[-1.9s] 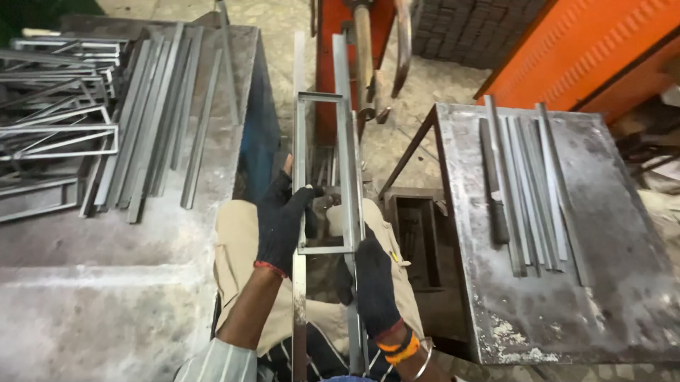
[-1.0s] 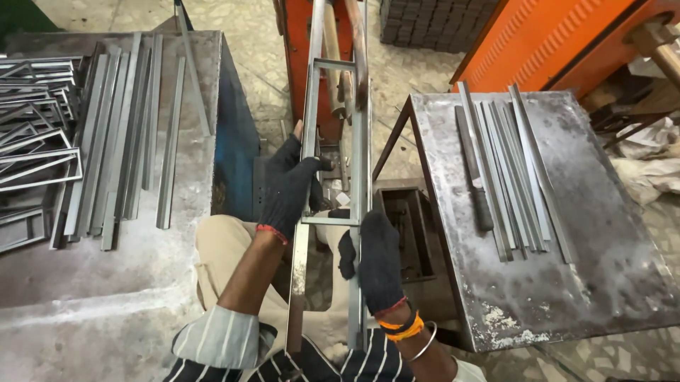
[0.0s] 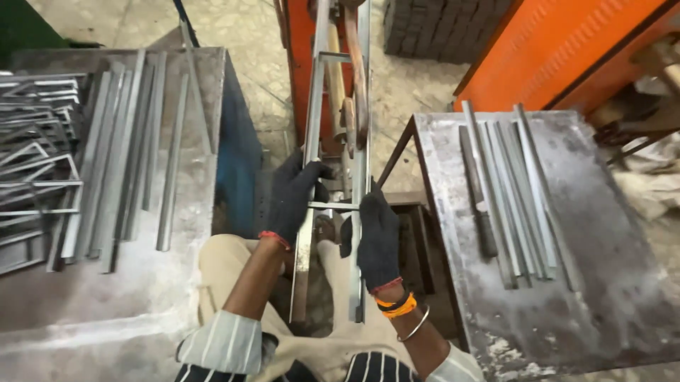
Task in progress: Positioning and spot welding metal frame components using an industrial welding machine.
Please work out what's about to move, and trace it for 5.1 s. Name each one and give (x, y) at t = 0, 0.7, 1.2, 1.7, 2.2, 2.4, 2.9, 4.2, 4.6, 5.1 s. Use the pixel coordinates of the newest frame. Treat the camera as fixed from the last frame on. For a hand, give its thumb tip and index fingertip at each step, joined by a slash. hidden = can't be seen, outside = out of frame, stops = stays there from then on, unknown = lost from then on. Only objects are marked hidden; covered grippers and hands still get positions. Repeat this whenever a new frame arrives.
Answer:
two-rail metal frame: (337, 133) (331, 85) (332, 139) (327, 212) (284, 223) (198, 245) outside outside stops
flat metal jig plate with rod: (367, 138) (366, 89) (367, 140) (363, 196) (333, 197) (263, 205) (194, 337) (272, 242) (274, 244) (274, 250)
long metal angle strip: (173, 161) (173, 161) (173, 161) (173, 161) (173, 161) (173, 161) (173, 161) (173, 161) (173, 161) (176, 195)
left hand: (318, 165)/(326, 154) (318, 110)/(320, 112) (315, 165)/(319, 165) (307, 235)/(310, 211) (283, 236)/(284, 217) (227, 241)/(219, 223) (54, 378)/(48, 378) (170, 236)/(157, 236) (157, 236)/(161, 241) (186, 263)/(184, 262)
right hand: (371, 200)/(363, 179) (368, 137)/(360, 155) (369, 202)/(358, 202) (362, 285)/(358, 267) (326, 256)/(317, 249) (265, 242)/(286, 250) (227, 346)/(229, 345) (269, 259)/(266, 240) (271, 260)/(269, 251) (271, 266)/(269, 263)

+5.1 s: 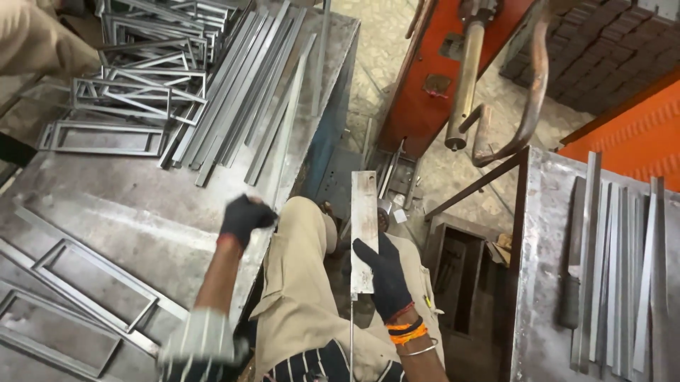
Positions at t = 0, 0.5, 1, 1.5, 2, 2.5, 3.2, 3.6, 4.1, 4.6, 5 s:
flat metal jig plate with rod: (364, 230) (381, 234) (384, 210) (423, 159) (381, 200) (315, 196) (318, 215) (334, 215) (358, 200) (390, 184) (440, 197)
long metal angle strip: (285, 143) (313, 146) (367, 132) (407, 153) (364, 199) (307, 213) (316, 238) (331, 238) (349, 224) (382, 212) (426, 219)
rectangular metal frame with rail: hidden hidden (132, 224) (132, 224) (132, 224) (132, 224) (152, 233) (172, 234) (284, 149) (370, 183) (429, 199)
left hand: (269, 207)/(266, 206) (321, 175)/(321, 177) (357, 182)/(364, 192) (386, 248)/(383, 236) (361, 167)/(371, 166) (291, 165)/(307, 178) (198, 234)/(181, 222) (191, 217)/(196, 219) (263, 106)/(258, 88) (345, 138)/(350, 134) (384, 194)/(382, 169)
right hand: (357, 245)/(354, 240) (372, 249)/(366, 238) (379, 228)/(390, 224) (411, 174)/(432, 166) (372, 216)/(389, 206) (332, 252)/(312, 270) (345, 246)/(321, 277) (355, 248)/(331, 276) (371, 248)/(345, 272) (392, 254)/(376, 260) (430, 265)/(405, 266)

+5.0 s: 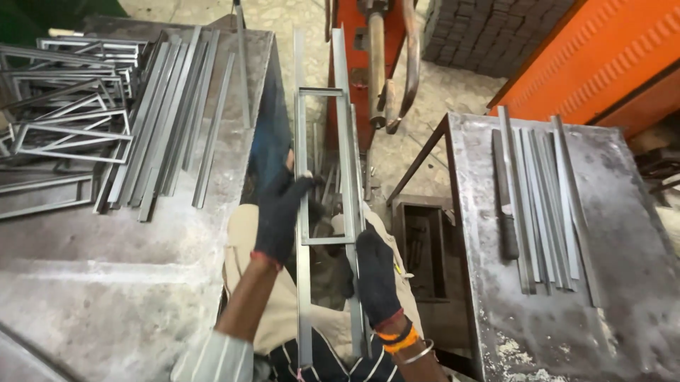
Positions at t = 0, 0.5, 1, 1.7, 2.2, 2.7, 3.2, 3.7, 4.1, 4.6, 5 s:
flat metal jig plate with rod: (357, 170) (409, 166) (410, 151) (414, 116) (417, 83) (414, 82) (409, 127) (400, 187) (395, 192) (373, 187) (273, 251)
long metal angle strip: (350, 193) (408, 190) (413, 165) (421, 119) (420, 89) (415, 85) (406, 143) (401, 209) (393, 212) (367, 209) (222, 221)
rectangular metal frame with rail: (322, 167) (389, 154) (395, 133) (404, 87) (405, 62) (399, 60) (393, 109) (384, 180) (376, 187) (347, 181) (190, 217)
left hand: (307, 180)/(302, 159) (355, 180)/(348, 138) (359, 168)/(351, 127) (366, 126)/(374, 128) (372, 91)/(372, 97) (371, 93)/(374, 97) (362, 132)/(367, 132) (350, 196)/(359, 199) (345, 208)/(354, 206) (321, 205)/(327, 194) (200, 221)/(190, 227)
right hand: (364, 232)/(344, 240) (409, 229)/(383, 258) (406, 216)/(381, 241) (414, 165)/(382, 184) (416, 130)/(394, 154) (412, 133)/(398, 140) (410, 185)/(388, 204) (389, 252)/(373, 238) (382, 269)/(368, 258) (356, 226)/(346, 230) (303, 282)/(306, 284)

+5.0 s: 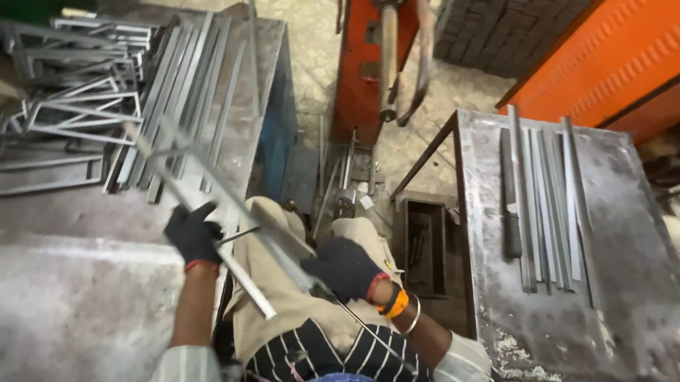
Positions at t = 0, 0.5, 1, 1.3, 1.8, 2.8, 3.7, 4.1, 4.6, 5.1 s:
flat metal jig plate with rod: (282, 236) (272, 237) (352, 208) (353, 195) (353, 166) (395, 84) (389, 64) (395, 59) (382, 64) (387, 72)
long metal angle strip: (236, 202) (102, 283) (155, 296) hidden hidden hidden hidden hidden hidden hidden
rectangular metal frame with rail: (204, 196) (68, 299) (138, 301) hidden hidden hidden hidden hidden hidden hidden
flat hand file with dark handle: (509, 195) (509, 195) (509, 195) (517, 187) (490, 193) (439, 156) (437, 136) (440, 130) (431, 134) (438, 138)
left hand: (212, 203)/(203, 208) (64, 289)/(29, 309) (350, 187)/(365, 186) (361, 176)/(360, 168) (366, 153)/(369, 140) (418, 70)/(413, 83) (410, 48)/(405, 63) (418, 44)/(411, 58) (408, 52)/(401, 64) (410, 54)/(406, 68)
right hand: (309, 268)/(312, 270) (288, 257)/(289, 280) (388, 220)/(377, 233) (495, 219)/(516, 206) (476, 212)/(481, 211) (418, 185)/(414, 191) (420, 148)/(412, 162) (427, 148)/(417, 160) (414, 153)/(404, 164) (427, 150)/(415, 163)

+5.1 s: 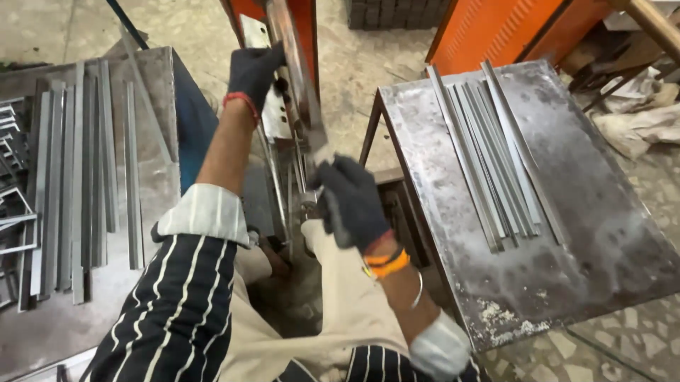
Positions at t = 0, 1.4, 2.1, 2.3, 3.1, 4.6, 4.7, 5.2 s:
flat metal jig plate with rod: (266, 79) (259, 227) (263, 259) (236, 267) (210, 189) (192, 273) (193, 268) (219, 250)
flat hand file with dark handle: (322, 154) (425, 174) stops
long metal angle strip: (133, 175) (133, 175) (139, 263) (138, 258) (188, 170) (190, 297) (189, 294) (219, 278)
rectangular metal frame with rail: hidden outside outside outside outside outside (43, 380) (100, 368)
left hand: (282, 52)/(286, 67) (161, 223)/(151, 221) (163, 308)/(174, 292) (151, 258)/(157, 259) (243, 255)/(260, 250) (115, 352)/(85, 366) (111, 344)/(96, 348) (86, 354)/(85, 352)
right hand: (323, 165)/(316, 182) (259, 241)/(253, 225) (265, 261)/(263, 265) (238, 271)/(239, 271) (211, 214)/(220, 197) (221, 278)/(219, 317) (224, 274)/(222, 312) (250, 262)/(244, 293)

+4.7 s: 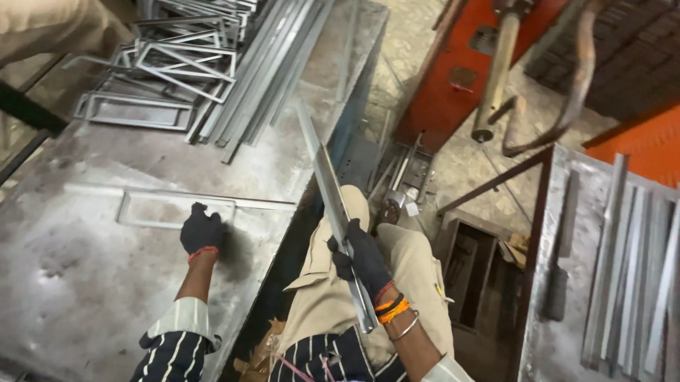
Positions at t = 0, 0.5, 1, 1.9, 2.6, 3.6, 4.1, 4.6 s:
flat metal jig plate with rod: (336, 199) (361, 198) (379, 192) (426, 178) (527, 198) (551, 151) (570, 111) (563, 109)
long metal angle strip: (334, 218) (359, 220) (373, 211) (413, 204) (512, 217) (533, 170) (544, 130) (540, 128)
rectangular metal frame with rail: (175, 208) (212, 227) (263, 159) (411, 174) (536, 185) (561, 138) (568, 96) (562, 93)
left hand: (218, 214)/(205, 209) (202, 209)/(202, 207) (254, 159)/(247, 131) (382, 172)/(379, 146) (466, 180)/(467, 132) (483, 158)/(489, 147) (498, 117)/(498, 118) (498, 119)/(505, 108)
right hand: (356, 219)/(334, 247) (379, 224)/(358, 245) (393, 220)/(369, 241) (421, 238)/(407, 243) (505, 261)/(470, 276) (529, 215)/(490, 223) (552, 163)/(516, 168) (548, 161)/(514, 168)

